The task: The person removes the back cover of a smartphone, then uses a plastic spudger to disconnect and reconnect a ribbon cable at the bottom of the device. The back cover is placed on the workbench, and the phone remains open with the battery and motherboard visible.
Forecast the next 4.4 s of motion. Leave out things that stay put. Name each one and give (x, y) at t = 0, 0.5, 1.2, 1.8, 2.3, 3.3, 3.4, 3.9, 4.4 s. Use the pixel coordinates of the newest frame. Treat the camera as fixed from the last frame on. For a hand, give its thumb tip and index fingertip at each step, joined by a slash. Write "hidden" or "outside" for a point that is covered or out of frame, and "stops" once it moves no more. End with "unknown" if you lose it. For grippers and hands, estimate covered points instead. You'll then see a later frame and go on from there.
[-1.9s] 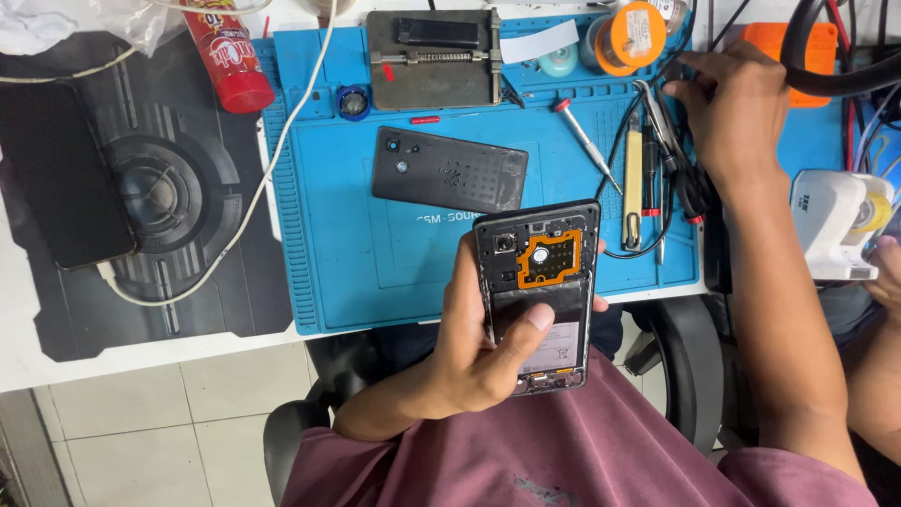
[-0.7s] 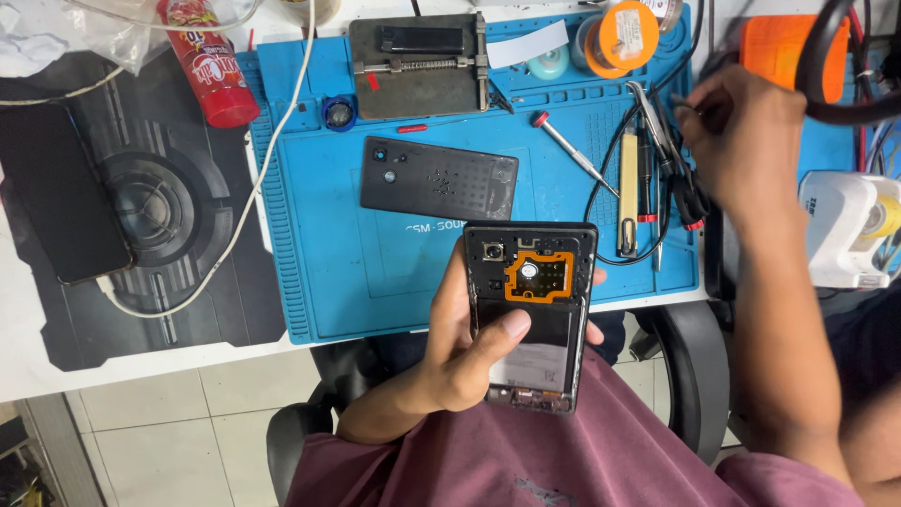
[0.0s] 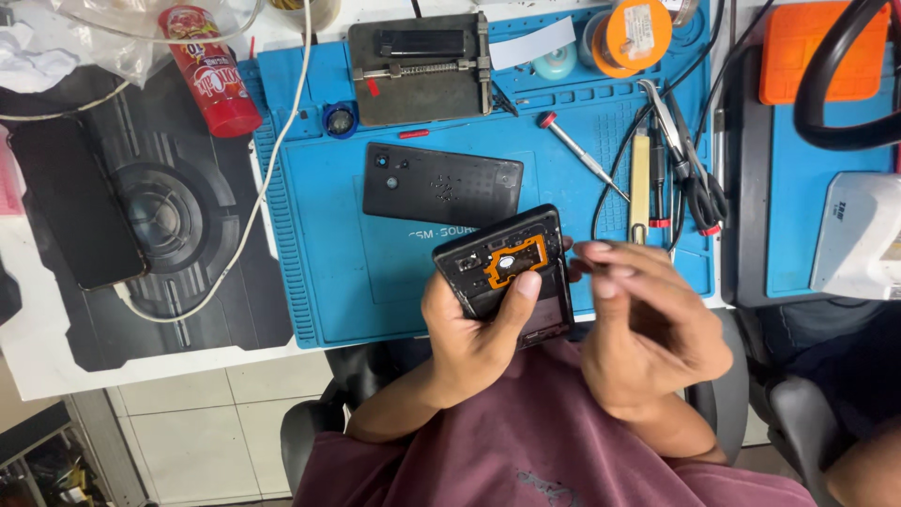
opened black smartphone: (510, 279) (507, 278) (501, 276) (485, 276) (495, 285) (497, 287) (498, 288) (498, 280) (539, 281)
small gray pry pick: (595, 269) (571, 263) (558, 257) (540, 239) (556, 247) (560, 240) (563, 242) (560, 252) (616, 225)
black motherboard cover with orange antenna: (504, 259) (506, 270) (502, 274) (486, 272) (483, 274) (484, 270) (486, 272) (491, 261) (534, 248)
small charging board cover bracket: (543, 335) hidden hidden hidden (543, 330) (544, 337) (548, 339) (541, 339) (573, 343)
left hand: (532, 273)/(529, 242) (535, 280)/(520, 243) (535, 283)/(510, 253) (519, 283)/(482, 257) (511, 290)/(479, 263) (508, 288)/(485, 258) (509, 290)/(489, 259) (515, 278)/(492, 248) (556, 278)/(540, 244)
right hand: (599, 268)/(614, 268) (573, 271)/(593, 271) (553, 264)/(577, 276) (532, 253)/(562, 270) (554, 250)/(582, 261) (554, 247)/(580, 259) (555, 247)/(582, 257) (544, 247)/(573, 255) (610, 228)/(628, 234)

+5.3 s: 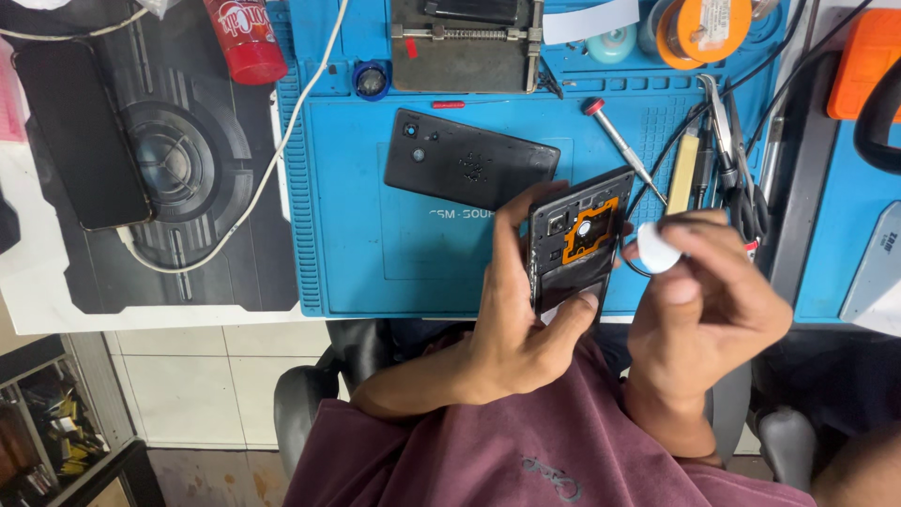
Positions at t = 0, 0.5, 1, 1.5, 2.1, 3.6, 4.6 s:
opened black smartphone: (577, 253) (577, 249) (579, 245) (569, 237) (557, 238) (562, 258) (554, 263)
small gray pry pick: (656, 248) (550, 284) (555, 282) (552, 283) (537, 307) (538, 322) (548, 330)
black motherboard cover with orange antenna: (581, 228) (581, 224) (583, 226) (574, 223) (551, 227) (551, 249) (545, 253)
left hand: (582, 291)/(550, 195) (494, 243)/(576, 168) (505, 253)/(577, 176) (515, 265)/(558, 172) (510, 279)/(516, 172) (500, 307)/(508, 194) (468, 299)/(515, 195)
right hand: (665, 264)/(669, 236) (563, 284)/(580, 271) (566, 285)/(580, 272) (561, 293)/(583, 278) (523, 315)/(547, 308) (539, 336)/(558, 310) (558, 338)/(578, 322)

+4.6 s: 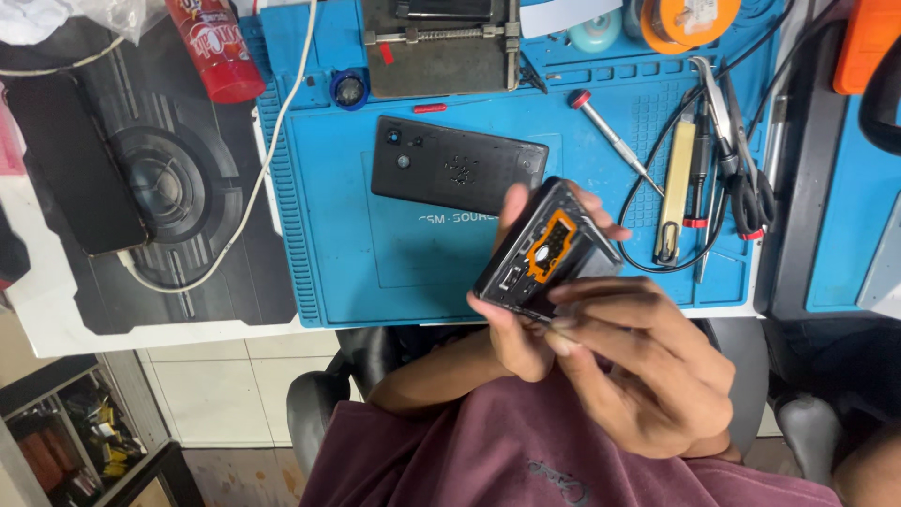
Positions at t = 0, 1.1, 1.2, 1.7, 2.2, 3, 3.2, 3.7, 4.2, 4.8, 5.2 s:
opened black smartphone: (552, 261) (571, 274) (571, 273) (558, 258) (545, 249) (535, 237) (534, 237) (545, 241) (552, 259) (556, 269) (563, 273)
small gray pry pick: (548, 330) (539, 330) (537, 329) (534, 328) (531, 324) (529, 310) (529, 309) (521, 310) (743, 286) hidden hidden
black motherboard cover with orange antenna: (542, 251) (558, 256) (558, 255) (542, 244) (529, 237) (515, 225) (515, 224) (525, 229) (538, 232) (554, 228) (567, 236)
small charging board cover bracket: hidden hidden hidden hidden (609, 276) (597, 269) (596, 267) (608, 276) (599, 328) (581, 344) hidden
left hand: (467, 301)/(510, 193) (473, 292)/(542, 192) (475, 295)/(537, 190) (474, 291)/(515, 182) (477, 301)/(487, 213) (476, 293)/(480, 204) (472, 290)/(478, 201) (464, 280)/(488, 200) (459, 253)/(524, 187) (485, 259)/(548, 179) (510, 274)/(560, 187)
right hand: (559, 337)/(577, 321) (540, 344)/(558, 335) (537, 344)/(555, 337) (536, 338)/(542, 338) (521, 340)/(546, 331) (530, 334)/(546, 324) (529, 332)/(546, 324) (518, 330)/(536, 321) (719, 270)/(788, 259) (617, 266)/(610, 238) (563, 291)/(610, 199)

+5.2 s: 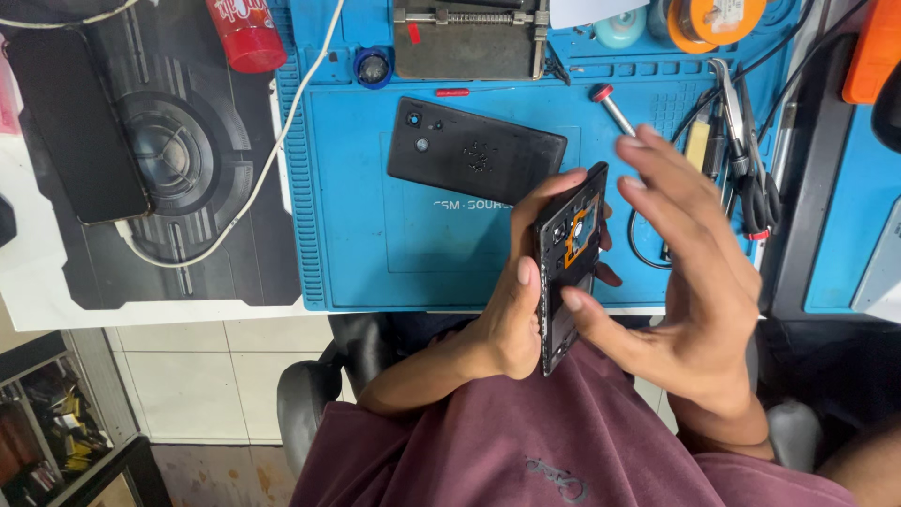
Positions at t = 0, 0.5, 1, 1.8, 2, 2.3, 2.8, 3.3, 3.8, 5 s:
opened black smartphone: (569, 268) (565, 273) (563, 272) (559, 275) (559, 278) (560, 282) (549, 286) (537, 273) (529, 277) (366, 247)
black motherboard cover with orange antenna: (574, 231) (568, 236) (570, 234) (560, 240) (557, 244) (561, 245) (570, 243) (607, 216) (628, 213) (519, 153)
small charging board cover bracket: hidden hidden hidden hidden hidden hidden hidden (563, 349) (555, 355) (444, 304)
left hand: (519, 265)/(567, 184) (528, 265)/(560, 186) (525, 263)/(554, 183) (526, 266)/(545, 188) (525, 265)/(543, 186) (534, 263)/(539, 188) (541, 273)/(531, 183) (520, 266)/(528, 168) (507, 280)/(526, 181) (252, 252)/(287, 159)
right hand: (570, 285)/(624, 194) (554, 287)/(573, 195) (548, 287)/(559, 191) (528, 292)/(563, 195) (535, 282)/(560, 197) (534, 289)/(564, 203) (555, 277)/(581, 216) (631, 263)/(629, 240) (663, 236)/(702, 205) (560, 130)/(562, 74)

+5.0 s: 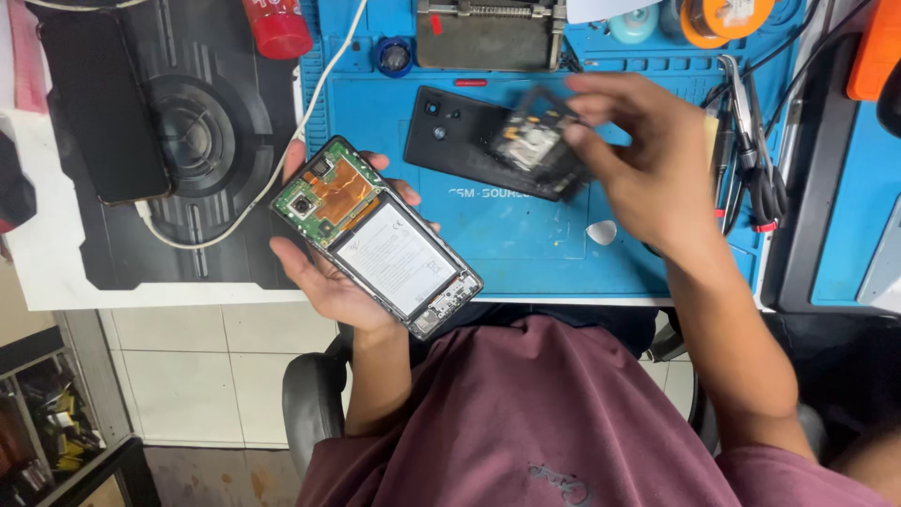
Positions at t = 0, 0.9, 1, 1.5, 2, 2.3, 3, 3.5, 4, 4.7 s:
opened black smartphone: (376, 239) (538, 255) (553, 254) (573, 248) (575, 243) (584, 237) (504, 199) (495, 161) (570, 184) (599, 193)
black motherboard cover with orange antenna: (535, 142) (452, 120) stops
small charging board cover bracket: (452, 299) (556, 339) (565, 341) (581, 336) (580, 312) (574, 303) (562, 285) (562, 258) (586, 273) (580, 279)
left hand: (265, 241)/(302, 151) (444, 208)/(544, 126) (465, 203)/(566, 130) (494, 193)/(592, 134) (512, 227)/(592, 153) (541, 255)/(599, 165) (401, 163)/(466, 85) (407, 146)/(539, 82) (470, 232)/(644, 128) (514, 250)/(665, 123)
right hand: (570, 130)/(573, 75) (621, 149)/(604, 134) (661, 188)/(630, 211) (615, 299)/(626, 253) (610, 228)/(632, 210) (617, 229)/(632, 203) (600, 253)/(605, 207) (577, 262)/(598, 234) (599, 270)/(608, 245) (607, 277)/(596, 252)

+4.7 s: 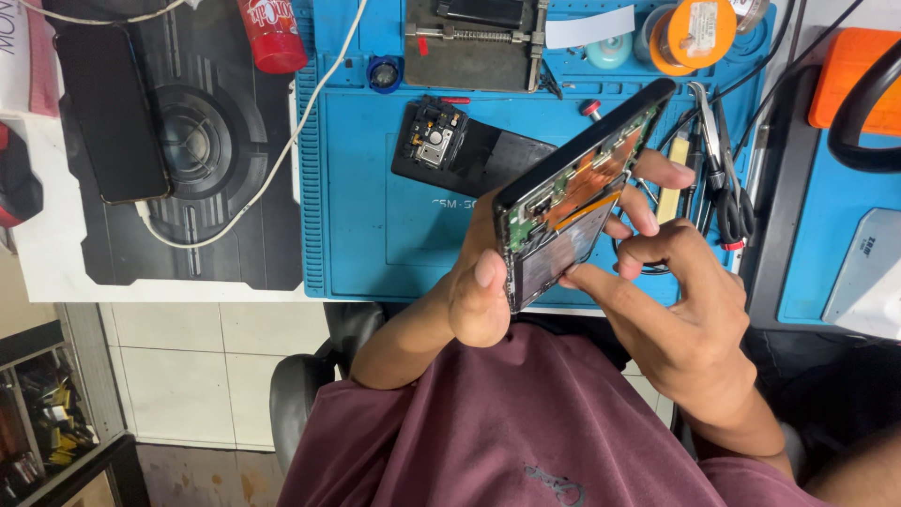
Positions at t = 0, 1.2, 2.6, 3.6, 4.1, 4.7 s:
opened black smartphone: (567, 207) (558, 195) (535, 167) (520, 212) (502, 205) (473, 204)
small charging board cover bracket: (548, 287) (553, 283) (563, 273) (603, 351) (697, 331) (613, 226)
left hand: (482, 258)/(634, 143) (484, 216)/(610, 148) (457, 121)/(576, 116) (427, 184)/(551, 143) (402, 183)/(512, 124) (366, 223)/(468, 119)
right hand: (587, 288)/(575, 264) (601, 297)/(578, 266) (600, 298)/(590, 278) (595, 337)/(619, 357) (668, 307)/(720, 320) (626, 229)/(636, 223)

